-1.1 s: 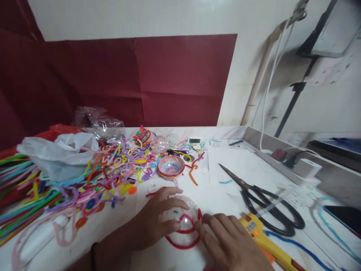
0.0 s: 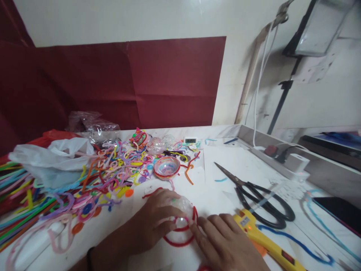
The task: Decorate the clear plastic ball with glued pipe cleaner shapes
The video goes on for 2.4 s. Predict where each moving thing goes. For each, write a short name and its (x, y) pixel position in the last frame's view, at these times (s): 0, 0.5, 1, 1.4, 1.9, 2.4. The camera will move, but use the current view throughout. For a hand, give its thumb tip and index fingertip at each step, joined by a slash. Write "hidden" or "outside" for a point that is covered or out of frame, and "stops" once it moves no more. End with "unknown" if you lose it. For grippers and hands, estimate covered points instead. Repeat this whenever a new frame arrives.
right hand: (206, 247)/(191, 225) (212, 256)/(197, 225) (219, 263)/(204, 231) (206, 244)/(191, 223) (200, 230)/(194, 228) (200, 226)/(195, 228)

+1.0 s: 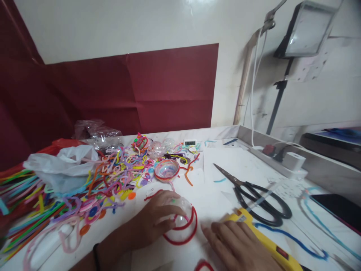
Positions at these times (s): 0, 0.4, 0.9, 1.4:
right hand: (214, 258)/(202, 230) (203, 241)/(190, 222) (197, 228)/(192, 228) (197, 224)/(193, 227)

